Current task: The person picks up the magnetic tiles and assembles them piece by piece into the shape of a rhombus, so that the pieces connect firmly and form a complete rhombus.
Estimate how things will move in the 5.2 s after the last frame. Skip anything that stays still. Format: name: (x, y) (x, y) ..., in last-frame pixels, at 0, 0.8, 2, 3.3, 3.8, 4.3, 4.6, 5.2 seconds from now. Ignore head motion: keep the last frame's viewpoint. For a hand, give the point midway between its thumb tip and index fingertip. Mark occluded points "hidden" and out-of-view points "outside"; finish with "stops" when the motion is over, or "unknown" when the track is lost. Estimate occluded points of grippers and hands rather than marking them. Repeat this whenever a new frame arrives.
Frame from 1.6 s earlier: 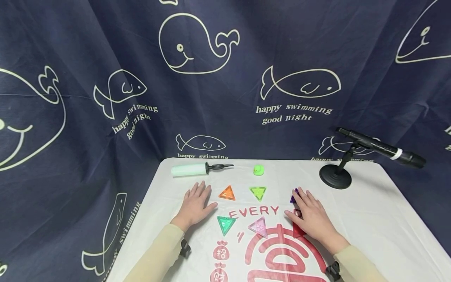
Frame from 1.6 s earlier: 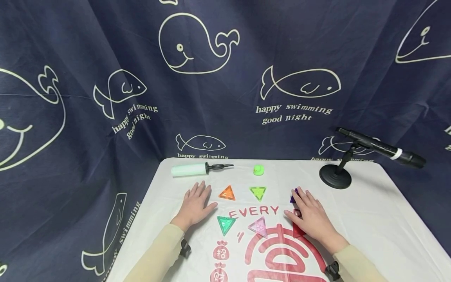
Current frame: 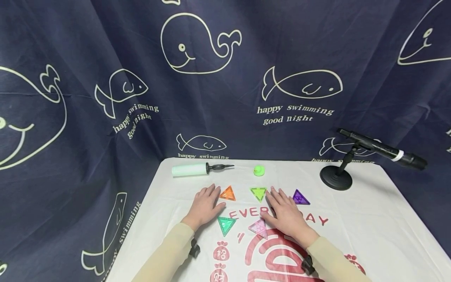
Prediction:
teal green triangular magnetic tile: (225, 225) (225, 225) (225, 225) (225, 225) (227, 223) (231, 217) (232, 213) (233, 208)
right hand: (268, 204) (254, 208) (230, 229) (229, 229) (231, 227) (236, 222) (238, 218) (241, 213)

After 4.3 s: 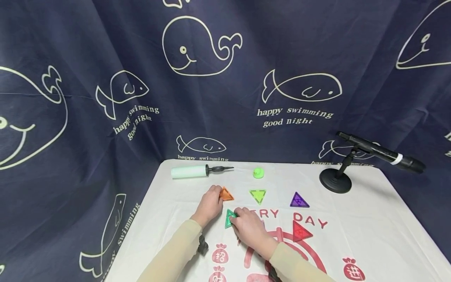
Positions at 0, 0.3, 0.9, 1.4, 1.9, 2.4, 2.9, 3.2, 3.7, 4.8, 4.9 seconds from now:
teal green triangular magnetic tile: (230, 219) (232, 215) (232, 210) (231, 204) stops
right hand: (235, 224) (238, 220) (240, 215) (238, 211) (236, 207) (235, 207) (234, 207) (234, 207) (235, 206) (260, 194) (262, 194)

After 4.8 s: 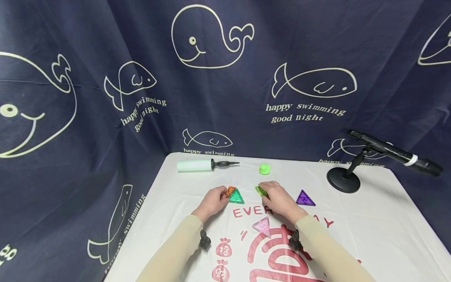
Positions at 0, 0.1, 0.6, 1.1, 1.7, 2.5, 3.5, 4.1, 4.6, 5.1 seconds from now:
lime green triangular magnetic tile: (261, 191) (262, 191) (263, 191) (265, 191) (269, 192) (261, 195) (249, 193) (245, 191) (242, 191) (240, 191)
right hand: (266, 191) (267, 191) (271, 192) (271, 191) (276, 191) (270, 199) (255, 200) (252, 200) (249, 200) (247, 200)

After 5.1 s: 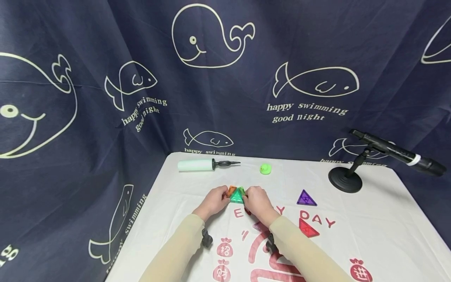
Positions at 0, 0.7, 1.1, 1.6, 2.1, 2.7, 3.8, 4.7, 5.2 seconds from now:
left hand: (233, 199) (234, 199) (234, 199) (235, 200) (235, 200) (235, 200) (235, 200) (234, 200) (239, 207)
right hand: (248, 200) (247, 202) (247, 202) (247, 202) (247, 202) (246, 203) (247, 202) (250, 201) (260, 200)

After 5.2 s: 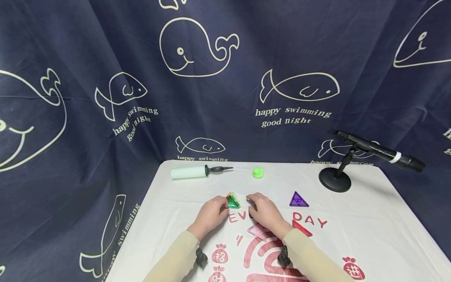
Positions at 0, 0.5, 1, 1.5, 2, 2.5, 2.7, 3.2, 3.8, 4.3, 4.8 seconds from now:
pink triangular magnetic tile: (256, 230) (256, 230) (256, 230) (256, 230) (259, 230) (259, 230) (259, 230) (258, 230) (256, 224) (254, 216) (254, 212)
purple triangular magnetic tile: (298, 201) (298, 201) (298, 201) (297, 200) (298, 201) (298, 201) (298, 201) (298, 201) (292, 202) (287, 205) (281, 207)
left hand: (232, 211) (249, 220) (258, 228) (260, 232) (260, 232) (259, 231) (259, 231) (259, 231) (255, 224) (252, 220) (252, 218)
right hand: (253, 203) (275, 199) (297, 197) (303, 201) (303, 201) (304, 201) (304, 202) (304, 202) (299, 203) (292, 206) (287, 210)

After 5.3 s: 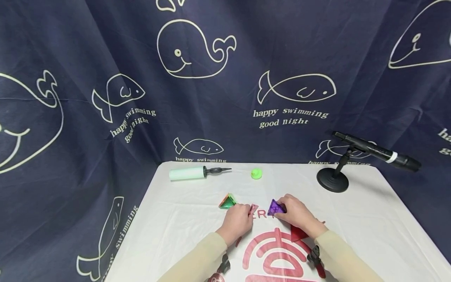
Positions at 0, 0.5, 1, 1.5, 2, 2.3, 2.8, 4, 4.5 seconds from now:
purple triangular magnetic tile: (275, 208) (269, 209) (262, 209) stops
right hand: (281, 212) (275, 212) (268, 212) (266, 212) (266, 212) (266, 211) (266, 211) (300, 222) (304, 233)

